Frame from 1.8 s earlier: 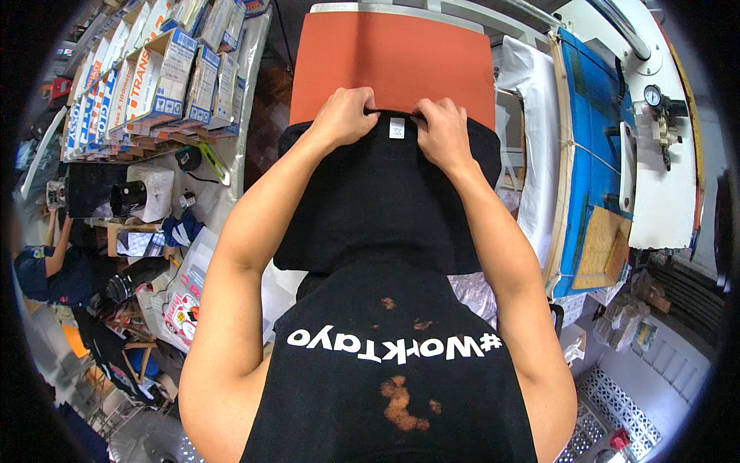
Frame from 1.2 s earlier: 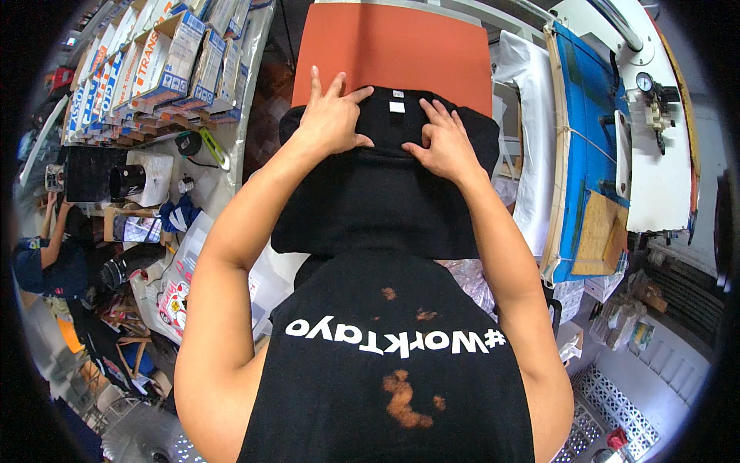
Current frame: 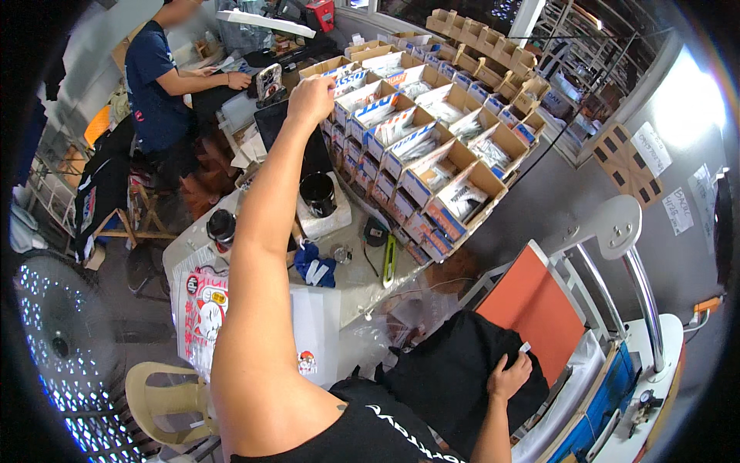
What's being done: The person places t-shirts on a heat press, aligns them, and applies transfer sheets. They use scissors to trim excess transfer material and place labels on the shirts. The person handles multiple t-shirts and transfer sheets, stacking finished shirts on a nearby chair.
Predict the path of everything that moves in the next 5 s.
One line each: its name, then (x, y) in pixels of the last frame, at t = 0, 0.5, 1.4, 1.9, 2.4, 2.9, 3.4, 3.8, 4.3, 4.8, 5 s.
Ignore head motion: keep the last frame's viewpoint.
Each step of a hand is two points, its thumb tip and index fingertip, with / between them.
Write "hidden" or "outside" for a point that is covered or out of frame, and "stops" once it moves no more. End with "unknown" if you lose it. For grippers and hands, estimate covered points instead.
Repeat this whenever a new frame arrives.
black t-shirt: (457, 376) (455, 374) (455, 377) (481, 396) stops
small neck label transfer: hidden hidden (370, 90) (473, 391) (513, 359) stops
left hand: (336, 93)/(336, 89) (368, 99)/(367, 100) (376, 83)/(377, 80) (473, 384)/(475, 381) (494, 362)/(507, 355) stops
right hand: (506, 357)/(521, 352) (506, 361)/(522, 356) (507, 358)/(522, 353) (475, 390)/(472, 391) (510, 370)/(520, 365) (504, 374)/(517, 366) (504, 374)/(517, 366) (503, 374)/(516, 367) (504, 374)/(517, 367) (504, 371)/(516, 365) (545, 395)/(550, 395)

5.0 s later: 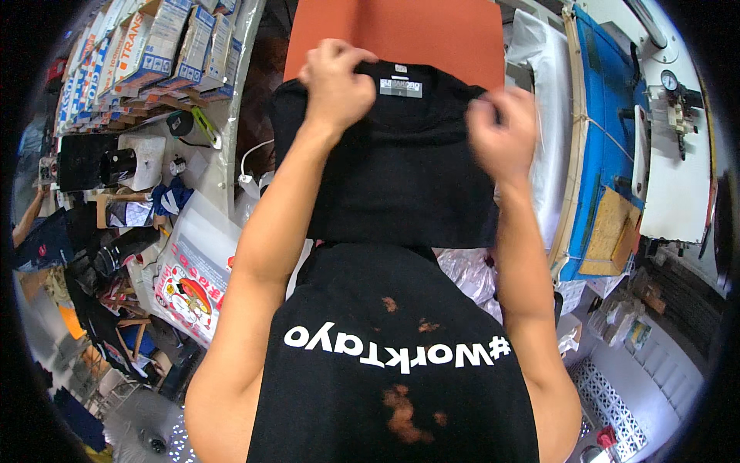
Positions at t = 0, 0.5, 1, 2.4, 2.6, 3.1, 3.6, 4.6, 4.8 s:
blue and white heat press head: (627, 148) (622, 135) (559, 113) (401, 62) stops
white t-shirt with car print: (549, 127) (549, 127) hidden (638, 288) (582, 287) (533, 382) (525, 402) (650, 194) (597, 131)
left hand: (354, 79)/(365, 64) (258, 204)/(257, 201) (319, 259)/(319, 257) (562, 234)/(574, 223) (562, 261)/(564, 247) (486, 338)/(497, 330) (437, 434)/(437, 434) (670, 110)/(667, 86) outside
right hand: (491, 113)/(501, 109) (651, 217)/(639, 226) (582, 210)/(636, 224) (601, 373)/(605, 358) (618, 343)/(608, 334) (534, 410)/(536, 397) (605, 375)/(609, 369) (698, 189)/(695, 188) (665, 107)/(661, 103)

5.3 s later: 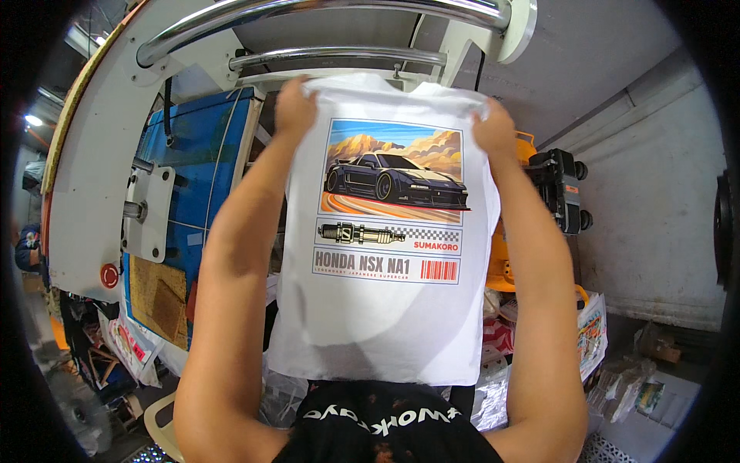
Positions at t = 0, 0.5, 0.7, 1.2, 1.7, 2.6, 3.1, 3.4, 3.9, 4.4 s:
blue and white heat press head: (150, 208) (150, 208) (150, 208) (150, 208) (150, 208) (161, 236) (168, 192) (166, 195) (162, 202) (161, 204)
white t-shirt with car print: (387, 231) (388, 236) (387, 238) (383, 247) (368, 250) (353, 282) stops
left hand: (318, 94)/(311, 87) (322, 125)/(312, 111) (292, 167)/(291, 168) (286, 196)/(275, 181) (263, 375)/(256, 364) unknown
right hand: (472, 114)/(481, 106) (478, 133)/(485, 138) (484, 145)/(478, 148) (452, 136)/(462, 125) (378, 129)/(398, 108) (137, 327)/(124, 316) (118, 287)/(114, 276) (118, 288)/(111, 272) (118, 289)/(108, 271) (121, 293)/(112, 276)

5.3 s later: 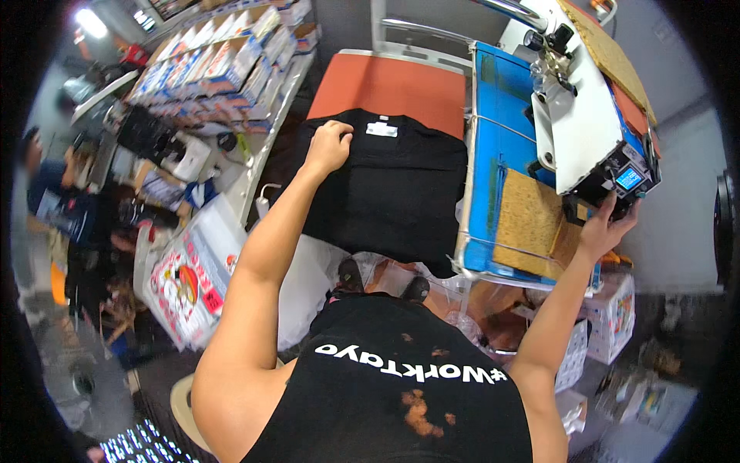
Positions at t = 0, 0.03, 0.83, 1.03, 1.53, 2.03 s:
black t-shirt: (382, 191) (381, 190) (374, 184) (383, 183) (383, 183) (371, 180)
blue and white heat press head: (543, 150) (545, 149) (562, 159) (563, 158) (558, 147) (558, 147)
left hand: (349, 138)/(348, 129) (351, 132)/(349, 120) (341, 115)/(344, 113) (380, 72)/(383, 72) (379, 104)/(384, 98) (297, 122)/(290, 120)
right hand: (605, 187)/(630, 191) (610, 190)/(632, 194) (631, 203)/(645, 204) (630, 201)/(643, 202) (614, 204)/(623, 201) (479, 161)/(487, 158)

